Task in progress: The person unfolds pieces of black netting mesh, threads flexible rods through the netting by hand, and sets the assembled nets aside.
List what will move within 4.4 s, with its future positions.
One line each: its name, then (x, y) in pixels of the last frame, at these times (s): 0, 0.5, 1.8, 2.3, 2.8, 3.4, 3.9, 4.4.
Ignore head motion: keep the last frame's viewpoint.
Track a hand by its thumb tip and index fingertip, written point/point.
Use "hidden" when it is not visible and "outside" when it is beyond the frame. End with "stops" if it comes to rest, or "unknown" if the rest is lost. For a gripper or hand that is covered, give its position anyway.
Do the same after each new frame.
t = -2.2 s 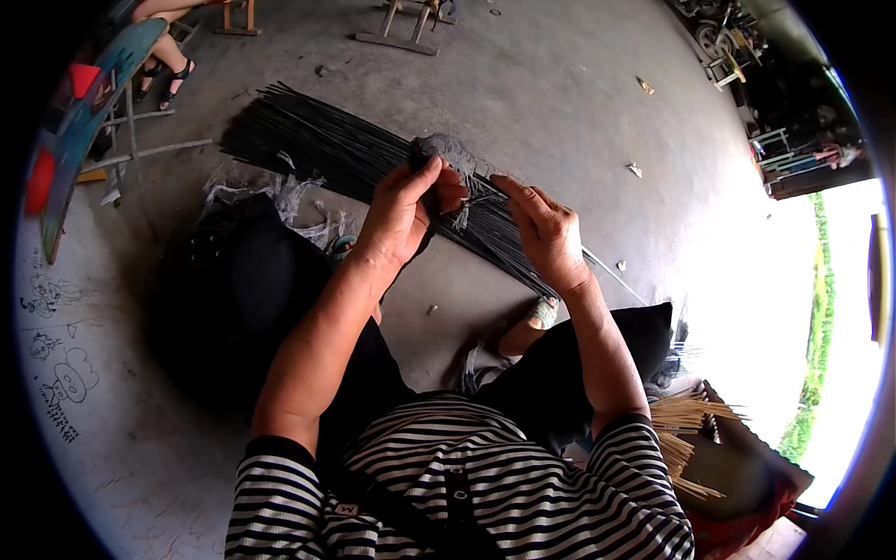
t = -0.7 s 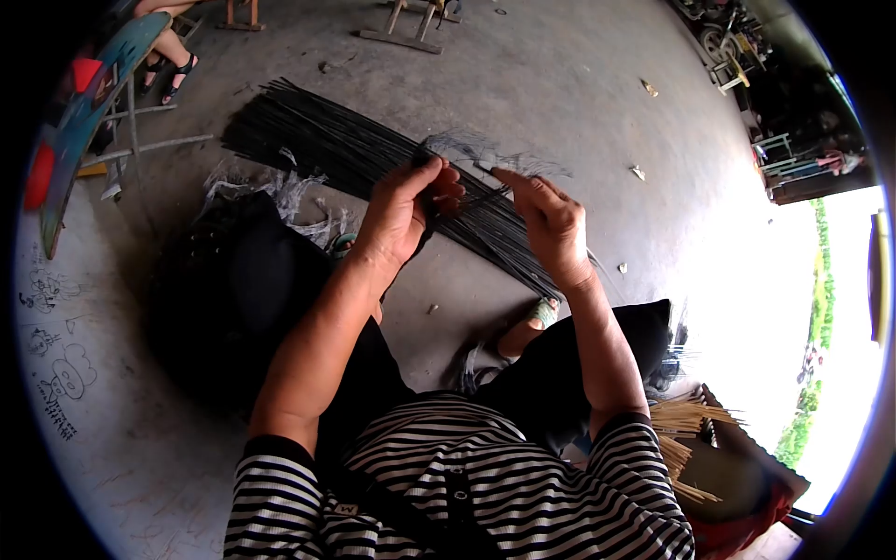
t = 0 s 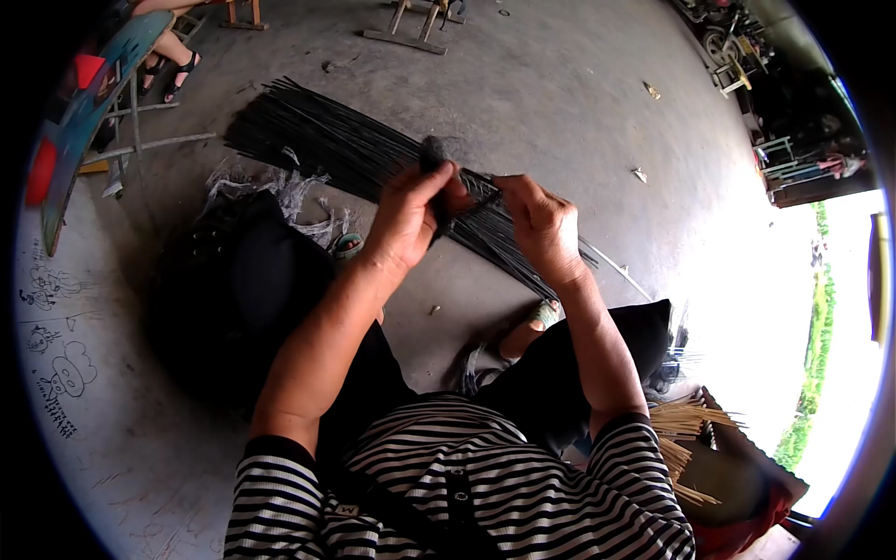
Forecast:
black netting mesh: (440, 189) (451, 171) (440, 170) (450, 163) (456, 166) (456, 164) (445, 170) (434, 173)
left hand: (446, 165)/(454, 166) (470, 186)/(472, 184) (440, 164)/(445, 167) (463, 184)/(467, 183) (478, 192)/(482, 191) (482, 198)/(482, 202) (474, 194)/(478, 193) (470, 191)/(473, 192)
right hand: (515, 193)/(501, 179) (519, 189)/(511, 165) (516, 205)/(512, 169) (512, 206)/(508, 165) (518, 201)/(515, 165) (511, 208)/(504, 173) (513, 210)/(507, 175) (522, 207)/(508, 183)

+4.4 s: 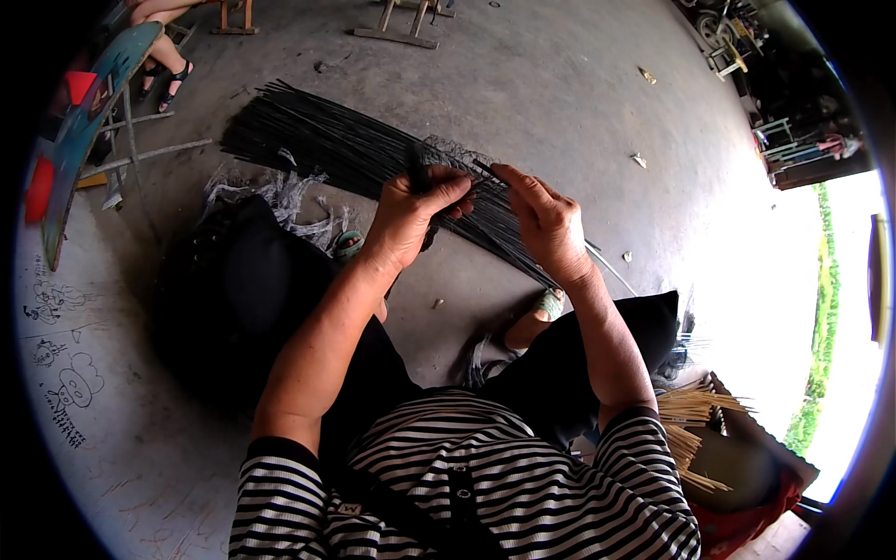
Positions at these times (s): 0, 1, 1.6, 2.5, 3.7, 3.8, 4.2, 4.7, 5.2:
black netting mesh: (426, 165) (450, 163) (453, 166) (436, 161) (457, 197) stops
thin black flexible rod: (598, 253) (598, 267) (595, 265) (596, 248) (592, 244) (593, 233) (562, 199) (587, 227) (586, 228)
left hand: (463, 181)/(466, 182) (462, 181)/(469, 186) (479, 199)/(484, 210) (441, 166)/(453, 169) (427, 159)/(436, 160) (411, 149)/(421, 151) (424, 153)/(433, 156) (409, 150)/(422, 151) (406, 147)/(415, 147)
right hand: (517, 195)/(502, 171) (514, 193)/(509, 154) (508, 201)/(500, 161) (519, 199)/(507, 187) (513, 175)/(502, 152) (511, 179)/(494, 164) (507, 173)/(494, 152) (506, 173)/(490, 159) (501, 169)/(481, 149)

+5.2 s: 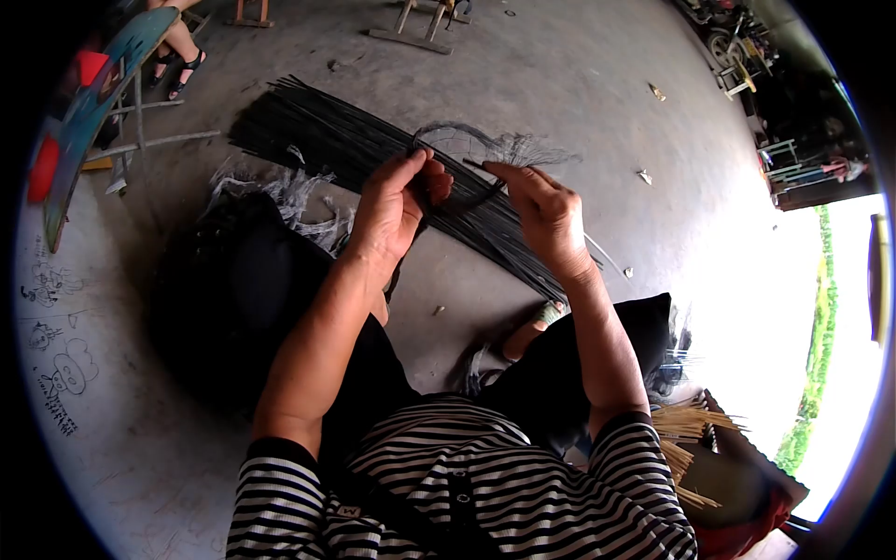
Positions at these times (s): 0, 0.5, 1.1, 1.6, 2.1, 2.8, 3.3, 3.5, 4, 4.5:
black netting mesh: (469, 204) (467, 207) (497, 217) (475, 198) (464, 204) (494, 179) (487, 181) (483, 213) (498, 207) (499, 199)
thin black flexible rod: (596, 246) (596, 240) (576, 180) (607, 243) (598, 246) (566, 191) (567, 189) (568, 195) (545, 170) (565, 220)
left hand: (423, 155)/(432, 155) (422, 153)/(431, 158) (367, 166)/(364, 153) (433, 150)/(443, 156) (428, 150)/(435, 155) (450, 168)/(461, 175) (455, 174)/(470, 183) (384, 137)/(396, 144) (459, 186)/(468, 193) (461, 175)/(466, 184)
right hand: (516, 182)/(497, 162) (505, 184)/(492, 171) (561, 180)/(551, 160) (527, 194)/(510, 169) (513, 192)/(497, 172) (510, 175)/(502, 150) (496, 177)/(489, 149) (534, 186)/(523, 169) (547, 183)/(537, 160) (523, 189)/(517, 175)

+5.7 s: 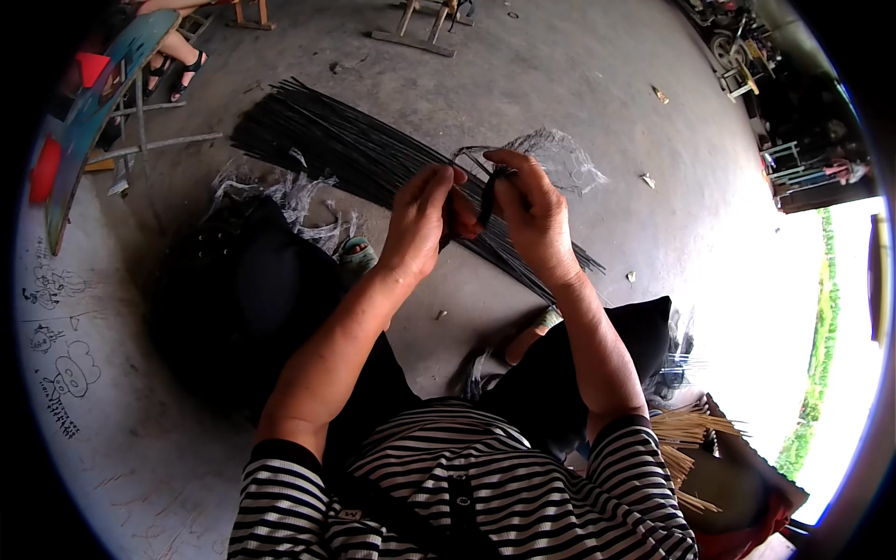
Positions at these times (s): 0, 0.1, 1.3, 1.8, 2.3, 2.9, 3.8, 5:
black netting mesh: (487, 199) (487, 202) (514, 242) (521, 236) (530, 220) (508, 224) (509, 213) (524, 224)
thin black flexible rod: (539, 203) (538, 203) (557, 219) (557, 206) (559, 184) (619, 276) (611, 279) (544, 208)
left hand: (450, 169)/(465, 180) (446, 165)/(462, 176) (366, 140)/(384, 157) (482, 205)/(491, 213) (508, 245)/(511, 233) (477, 170)/(488, 182) (470, 180)/(484, 176) (522, 233)/(510, 201)
right hand: (502, 184)/(493, 163) (505, 187)/(493, 167) (565, 227)/(552, 209) (563, 214)/(552, 195) (567, 201)/(557, 178) (540, 215)/(535, 199) (528, 206)/(524, 192) (549, 217)/(539, 195)

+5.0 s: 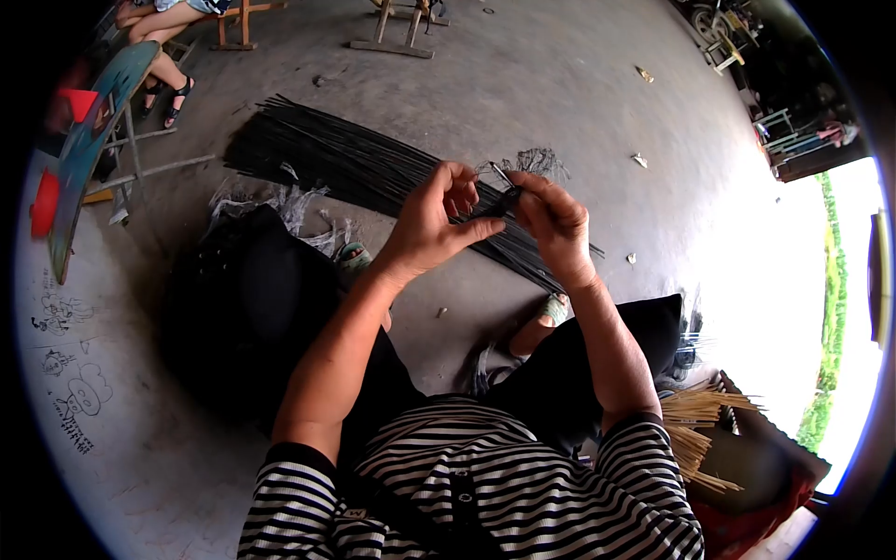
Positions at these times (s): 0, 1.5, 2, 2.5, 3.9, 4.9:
black netting mesh: (498, 207) (489, 213) (490, 217) (493, 221) (487, 213) (420, 172)
thin black flexible rod: (518, 190) (520, 182) (521, 191) (522, 195) (602, 245) (386, 237)
left hand: (495, 216)/(481, 186) (464, 168)/(464, 162) (429, 147)/(438, 152) (428, 158)/(442, 167) (456, 161)/(474, 167) unknown
right hand: (524, 198)/(511, 178) (534, 194)/(526, 181) (533, 203)/(527, 191) (531, 205)/(526, 190) (524, 194)/(509, 185) (554, 256)/(543, 247)

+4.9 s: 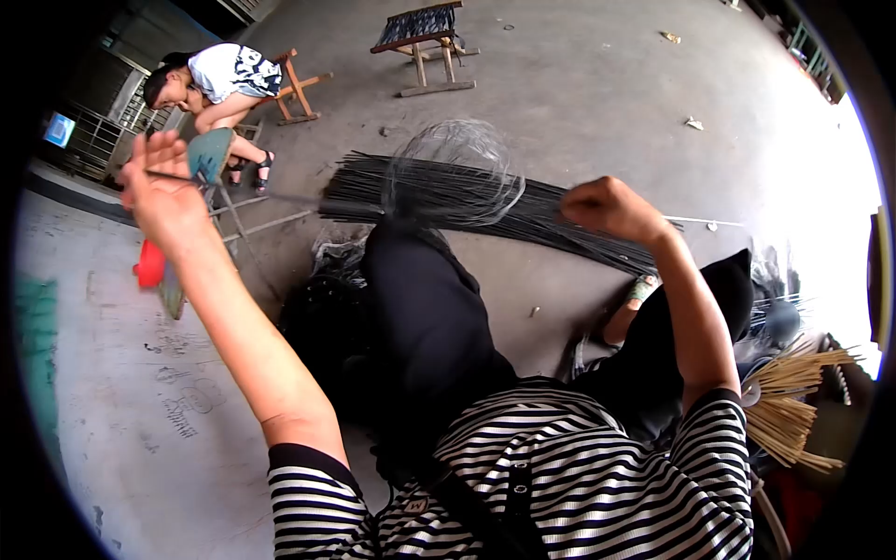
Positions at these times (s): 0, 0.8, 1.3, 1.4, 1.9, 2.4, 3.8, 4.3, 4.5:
black netting mesh: (445, 175) (472, 194) (490, 201) (507, 183) (531, 193) (537, 250) (557, 288) (567, 283) (588, 227)
thin black flexible rod: (406, 213) (623, 202) (575, 222) (585, 227) (593, 171) (666, 233) (526, 294) (570, 270) (570, 270)
left hand: (126, 167)/(146, 135) (496, 109)/(494, 126) (534, 115)/(530, 121) (545, 151)/(524, 128) (429, 192)/(397, 167) (538, 288)/(544, 287) (551, 300)/(554, 298) (573, 233)/(579, 223) (524, 161)/(528, 145)
right hand: (574, 214)/(565, 211) (526, 189)/(528, 185) (497, 191)/(495, 184) (501, 189)/(501, 185) (625, 175)/(622, 177) (604, 214)/(608, 212) (556, 323)/(557, 310) (541, 228)/(539, 240) (540, 200)/(537, 195)

